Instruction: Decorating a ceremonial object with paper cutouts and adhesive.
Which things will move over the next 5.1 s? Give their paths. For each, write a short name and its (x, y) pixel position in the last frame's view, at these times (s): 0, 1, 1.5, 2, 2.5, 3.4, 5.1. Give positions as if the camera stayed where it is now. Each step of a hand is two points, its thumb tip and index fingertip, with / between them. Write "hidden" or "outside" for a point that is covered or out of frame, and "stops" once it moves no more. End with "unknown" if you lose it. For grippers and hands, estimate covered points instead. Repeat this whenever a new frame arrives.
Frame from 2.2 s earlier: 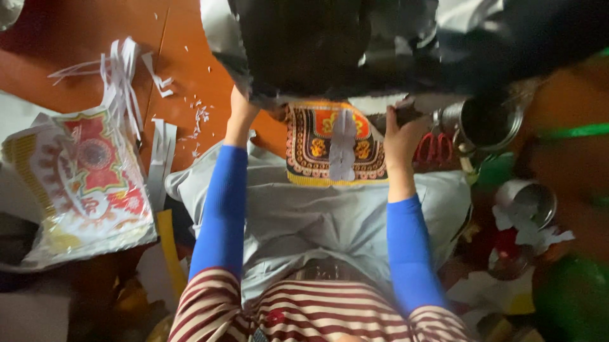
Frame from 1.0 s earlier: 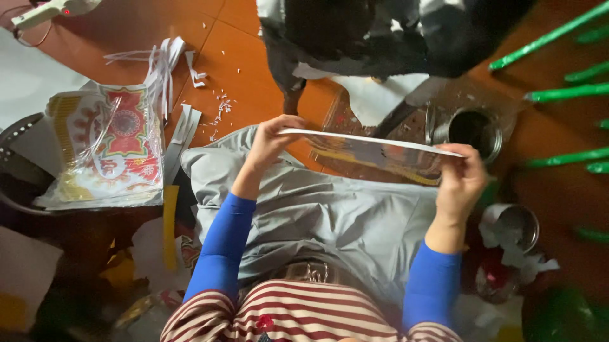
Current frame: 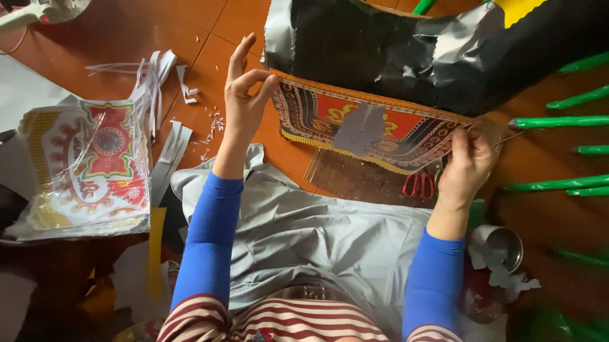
orange and black patterned paper panel: (366, 128) (369, 122) (373, 117) (376, 119) (375, 106) (360, 103) (322, 94)
left hand: (276, 78)/(275, 80) (387, 57)/(379, 13) (388, 48)/(385, 12) (389, 50)/(385, 11) unknown
right hand: (459, 132)/(458, 147) (458, 129)/(458, 135) (451, 123)/(541, 78) (472, 119)/(579, 73) (518, 117)/(532, 108) (407, 79)/(407, 46) (340, 120)/(334, 116)

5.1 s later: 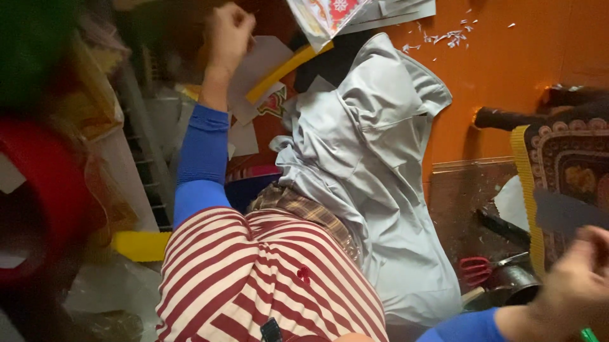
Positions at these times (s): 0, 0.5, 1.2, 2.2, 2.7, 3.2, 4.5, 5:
red ornate paper cutout with medallion: (259, 71) (252, 57) (398, 181) (444, 181) (441, 183) (441, 182) (437, 177) (443, 175)
thin glue brush: hidden hidden hidden hidden (498, 308) (441, 243) (455, 207) (458, 206)
left hand: (248, 20)/(251, 21) (241, 17)/(238, 15) (429, 160)/(433, 159) (439, 167)/(431, 164) (437, 166)/(430, 159) (436, 174)/(439, 177) (435, 167)/(431, 173) (438, 166)/(435, 171)
right hand: (569, 246)/(566, 234) (483, 224)/(486, 224) (425, 195)/(436, 177) (480, 330)/(489, 335) (484, 310)/(483, 302) (420, 267)/(426, 254) (426, 225)/(444, 220) (436, 220)/(454, 215)

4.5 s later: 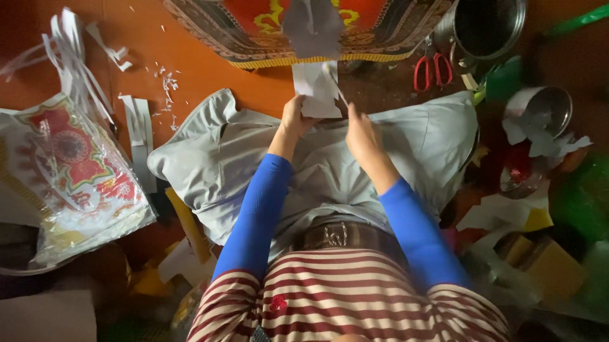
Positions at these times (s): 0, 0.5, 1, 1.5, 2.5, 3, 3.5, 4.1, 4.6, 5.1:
red ornate paper cutout with medallion: (317, 89) (314, 84) (310, 83) (289, 99) (298, 121) (225, 47) outside outside outside outside
left hand: (303, 94)/(313, 94) (301, 91)/(310, 91) (299, 92)/(308, 94) (273, 103)/(280, 104) (242, 131)/(245, 118) (183, 60)/(168, 25) outside outside outside outside
right hand: (355, 124)/(352, 103) (352, 110)/(351, 88) (411, 139)/(400, 123) (320, 123)/(326, 126) (309, 82)/(305, 82) outside outside outside outside outside

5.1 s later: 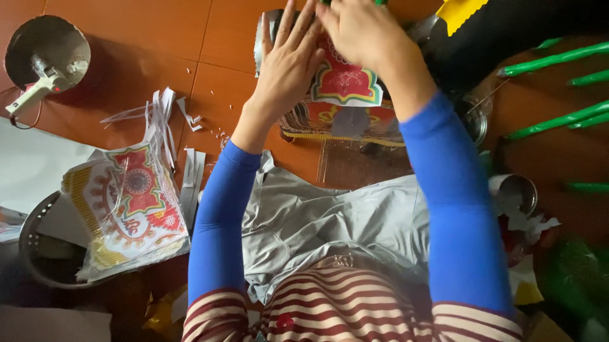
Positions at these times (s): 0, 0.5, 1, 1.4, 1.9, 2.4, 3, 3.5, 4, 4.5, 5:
red ornate paper cutout with medallion: (344, 68) (352, 50) (359, 50) (357, 50) (339, 37) stops
bundle of white paper strips: (160, 123) (160, 123) (160, 123) (160, 123) (160, 123) (160, 123) (160, 123) (160, 123) (163, 111) (191, 127) (195, 130)
left hand: (321, 50)/(321, 14) (341, 97)/(332, 23) (341, 100)/(333, 21) (338, 98)/(331, 20) (318, 94)/(310, 17) (266, 168)/(263, 156) (192, 183)/(192, 182) (199, 161)/(191, 159) (181, 130)/(164, 121) (204, 145)/(192, 133) (188, 113)/(184, 109)
right hand: (322, 22)/(335, 17) (361, 95)/(379, 36) (369, 96)/(396, 37) (371, 91)/(396, 22) (399, 93)/(385, 62) (398, 159)/(405, 151) (435, 168)/(439, 171) (435, 163)/(440, 166) (437, 156)/(443, 160) (432, 153)/(436, 159) (428, 157)/(432, 160)

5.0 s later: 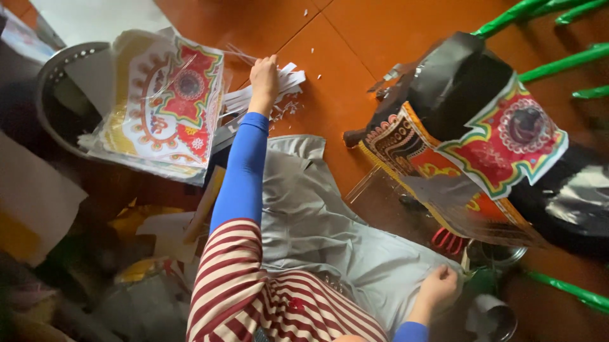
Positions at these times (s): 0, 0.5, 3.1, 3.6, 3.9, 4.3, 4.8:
white paper fringe piece: hidden (263, 69) outside outside outside outside outside
left hand: (276, 67)/(276, 62) (264, 62)/(264, 59) unknown
right hand: (444, 264)/(444, 268) (441, 260)/(442, 261) outside outside unknown

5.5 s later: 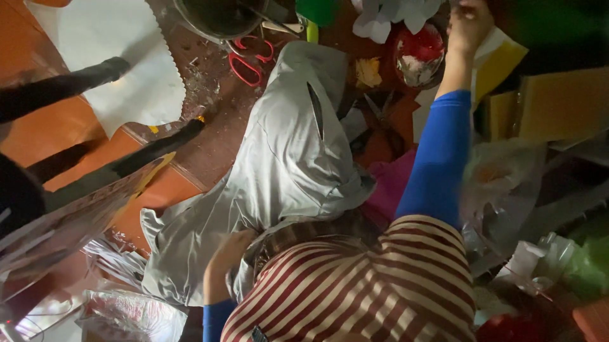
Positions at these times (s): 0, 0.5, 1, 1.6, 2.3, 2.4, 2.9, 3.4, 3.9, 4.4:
small scalloped paper cutout: (460, 8) outside outside outside outside outside outside (217, 0) (226, 1) (194, 94)
left hand: (250, 234)/(258, 233) (221, 214)/(227, 209) (219, 212)/(222, 205) (223, 212)/(224, 205) (165, 241)/(171, 241) (166, 240)/(171, 242) (175, 231)/(177, 232) (175, 230)/(177, 231) (175, 229)/(176, 230) (201, 186)/(193, 178)
right hand: (460, 1)/(459, 3) outside outside (453, 10)/(459, 5) outside outside (222, 11)/(245, 13) (223, 5)/outside (227, 5)/outside (216, 90)/(199, 70)

